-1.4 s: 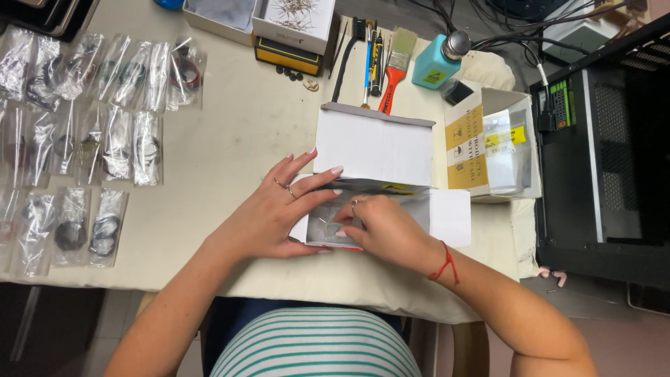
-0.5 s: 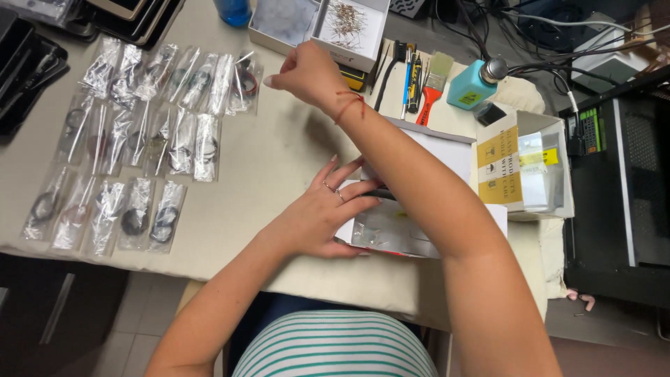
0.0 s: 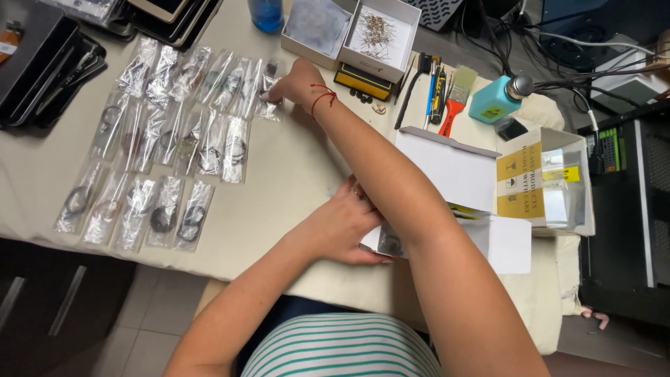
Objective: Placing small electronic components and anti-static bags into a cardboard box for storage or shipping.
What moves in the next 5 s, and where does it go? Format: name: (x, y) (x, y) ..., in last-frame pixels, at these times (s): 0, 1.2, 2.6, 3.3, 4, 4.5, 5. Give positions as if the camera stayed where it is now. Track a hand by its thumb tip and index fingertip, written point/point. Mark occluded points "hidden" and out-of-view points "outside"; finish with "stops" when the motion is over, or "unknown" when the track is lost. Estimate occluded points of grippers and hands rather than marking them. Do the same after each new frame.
clear bag with red ring: (271, 89) (407, 227) (400, 239) stops
clear bag with thin silver ring: (248, 88) (248, 88) (248, 88) (248, 88) (248, 88) (259, 87) (323, 91)
left hand: (389, 262)/(389, 218) (393, 262)/(401, 211) (387, 261)/(403, 209) (390, 263)/(406, 209) (389, 262)/(398, 207) (384, 265)/(372, 229) (387, 258)/(402, 206)
right hand: (263, 98)/(289, 79) (424, 233)/(420, 208) (402, 250)/(384, 239) (417, 221)/(408, 216) (260, 98)/(270, 102) (262, 92)/(268, 88) (326, 86)/(323, 82)

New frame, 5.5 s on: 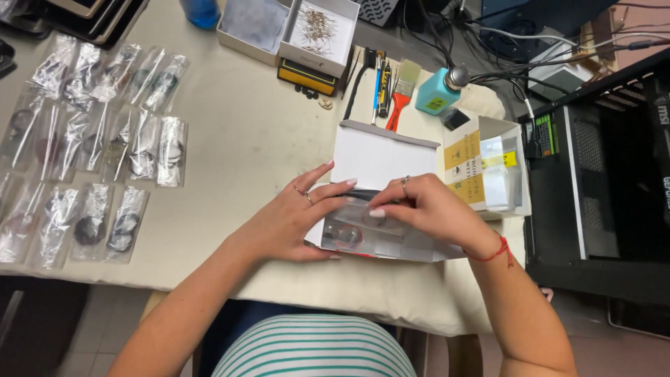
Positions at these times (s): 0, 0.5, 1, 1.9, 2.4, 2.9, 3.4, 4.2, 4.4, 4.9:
clear bag with thin silver ring: (372, 217) (349, 228) (349, 232) (341, 234) (342, 232) (341, 233) (341, 235) hidden hidden hidden
left hand: (340, 261)/(350, 204) (341, 260)/(352, 204) (341, 258)/(353, 204) (342, 260)/(352, 205) (341, 258)/(352, 204) (340, 258)/(352, 204) (340, 258)/(351, 204) (337, 259)/(345, 203) (335, 261)/(328, 221) (331, 254)/(325, 219)
right hand: (377, 212)/(367, 206) (353, 238)/(352, 234) (353, 235)/(353, 221) (350, 240)/(358, 229) (354, 244)/(362, 239) (353, 237)/(353, 229) (354, 237)/(347, 225) (206, 131)/(214, 128) (187, 136)/(202, 133) (184, 143)/(189, 137)

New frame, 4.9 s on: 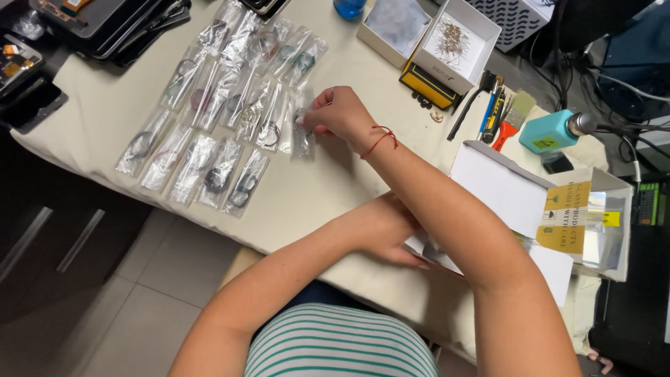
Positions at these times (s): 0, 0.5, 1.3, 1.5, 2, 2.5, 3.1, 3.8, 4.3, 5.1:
clear bag with dark ring: (303, 128) (439, 188) (477, 249) (475, 248) (459, 246) (462, 247) hidden hidden hidden hidden
clear bag with purple ring: (272, 121) (272, 121) (272, 121) (272, 121) (272, 121) (272, 121) (272, 121) (275, 125) (386, 158) (486, 264)
left hand: (434, 267)/(426, 230) (440, 272)/(464, 216) (435, 272)/(462, 223) (433, 272)/(462, 223) (432, 270)/(460, 222) (436, 273)/(460, 224) (438, 272)/(455, 221) (434, 265)/(434, 226) (431, 272)/(452, 223) (433, 273)/(457, 223)
right hand: (307, 124)/(312, 119) (442, 191)/(437, 170) (498, 255)/(485, 250) (499, 257)/(487, 255) (486, 252)/(478, 248) (474, 260)/(479, 261) (350, 152)/(347, 141) (281, 122)/(283, 120) (387, 157)/(377, 139) (488, 266)/(482, 265)

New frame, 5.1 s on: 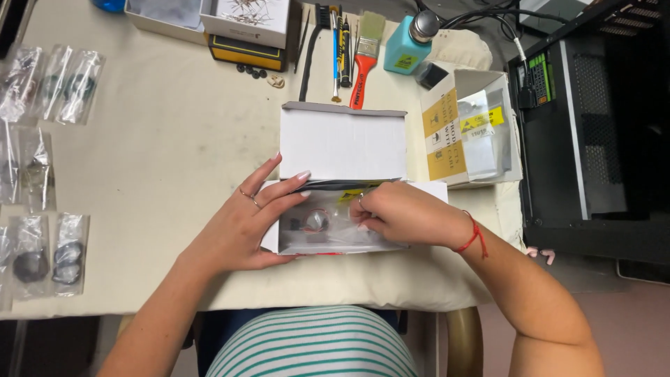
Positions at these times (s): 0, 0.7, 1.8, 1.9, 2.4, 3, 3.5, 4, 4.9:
clear bag with green ring: (81, 87) (81, 87) (81, 87) (81, 87) (94, 84) (102, 73) (270, 136) (356, 214) (353, 215)
left hand: (303, 261)/(305, 198) (303, 258)/(306, 198) (296, 261)/(293, 205) (294, 264)/(287, 213) (290, 255)/(277, 229) (296, 260)/(295, 200) (298, 262)/(302, 198) (303, 260)/(305, 198) (304, 258)/(306, 199)
right hand: (364, 226)/(362, 225) (368, 219)/(372, 219) (118, 83)/(131, 91) (111, 83)/(124, 92) (104, 97)/(119, 90) (117, 82)/(125, 65) (290, 146)/(292, 125) (376, 209)/(369, 202) (367, 223)/(362, 226)

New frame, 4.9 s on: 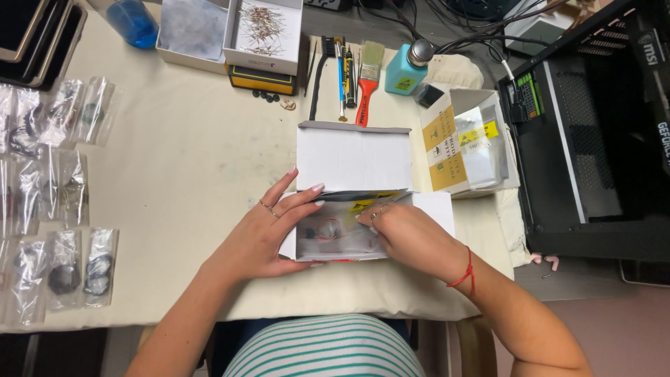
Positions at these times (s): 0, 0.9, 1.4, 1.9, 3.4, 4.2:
clear bag with green ring: (93, 111) (93, 111) (93, 111) (97, 117) (306, 173) (364, 222)
left hand: (318, 265)/(320, 208) (317, 266)/(316, 207) (293, 257)/(287, 248) (298, 252)/(288, 247) (313, 266)/(314, 210) (318, 265)/(320, 208)
right hand: (377, 230)/(371, 234) (154, 100)/(161, 102) (108, 102)/(144, 85) (104, 109)/(135, 89) (312, 175)/(308, 159) (384, 215)/(379, 220)

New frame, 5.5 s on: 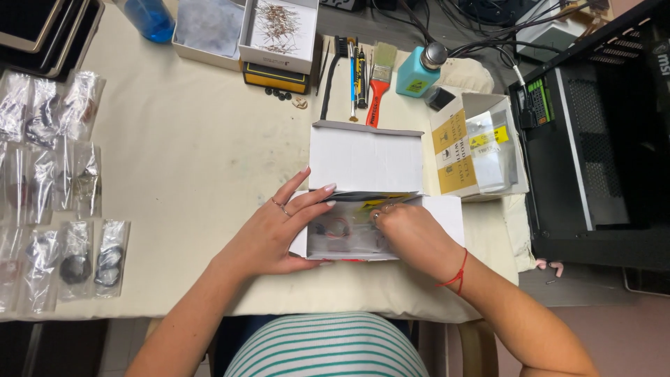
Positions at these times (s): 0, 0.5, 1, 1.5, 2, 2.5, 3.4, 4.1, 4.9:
clear bag with copper ring: (81, 106) (81, 106) (81, 106) (88, 105) (88, 102) (83, 85) (254, 137) (198, 161) (215, 151)
left hand: (326, 264)/(331, 208) (327, 266)/(329, 210) (316, 273)/(319, 214) (308, 260)/(313, 234) (309, 257)/(298, 244) (309, 271)/(312, 213) (229, 165)/(233, 153) (192, 160)/(185, 165) (190, 161)/(180, 165)
right hand: (386, 225)/(386, 229) (350, 198)/(344, 182) (165, 110)/(173, 106) (95, 108)/(116, 104) (109, 105)/(112, 100) (113, 87)/(118, 73) (262, 140)/(262, 114) (193, 167)/(198, 158) (212, 167)/(214, 145)

